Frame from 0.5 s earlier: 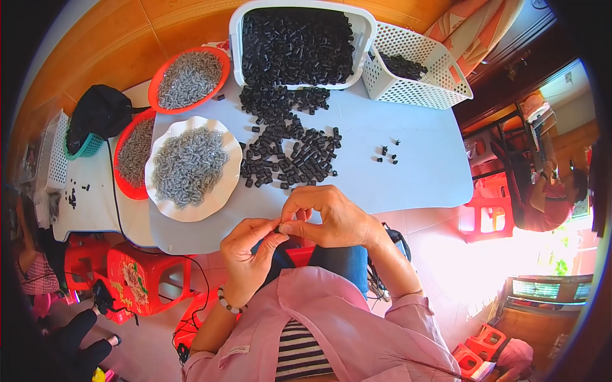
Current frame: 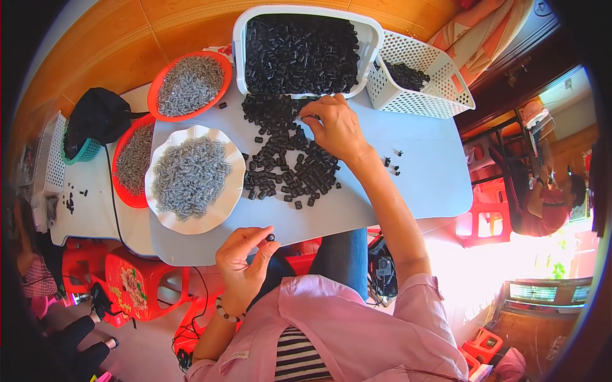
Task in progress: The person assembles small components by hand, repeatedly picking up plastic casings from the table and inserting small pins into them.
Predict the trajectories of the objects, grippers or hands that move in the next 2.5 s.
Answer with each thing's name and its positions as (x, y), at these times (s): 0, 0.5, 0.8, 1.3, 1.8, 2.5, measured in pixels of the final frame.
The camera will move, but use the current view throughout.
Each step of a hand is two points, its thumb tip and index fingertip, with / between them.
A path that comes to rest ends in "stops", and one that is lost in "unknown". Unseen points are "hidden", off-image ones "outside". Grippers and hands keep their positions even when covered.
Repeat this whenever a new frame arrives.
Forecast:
small black plastic casing: (271, 237) (271, 239) (279, 243) (304, 251) (318, 258) (322, 262)
small black plastic casing: hidden hidden (312, 188) (311, 250) (325, 259) (333, 260)
left hand: (276, 244)/(270, 227) (275, 245)/(271, 229) (283, 248)/(279, 233) (305, 256)/(306, 240) (316, 261)/(321, 246) (316, 263)/(326, 249)
right hand: (311, 119)/(307, 114) (315, 120)/(312, 116) (318, 186)/(316, 181) (318, 251)/(312, 244) (333, 257)/(324, 245) (338, 261)/(335, 254)

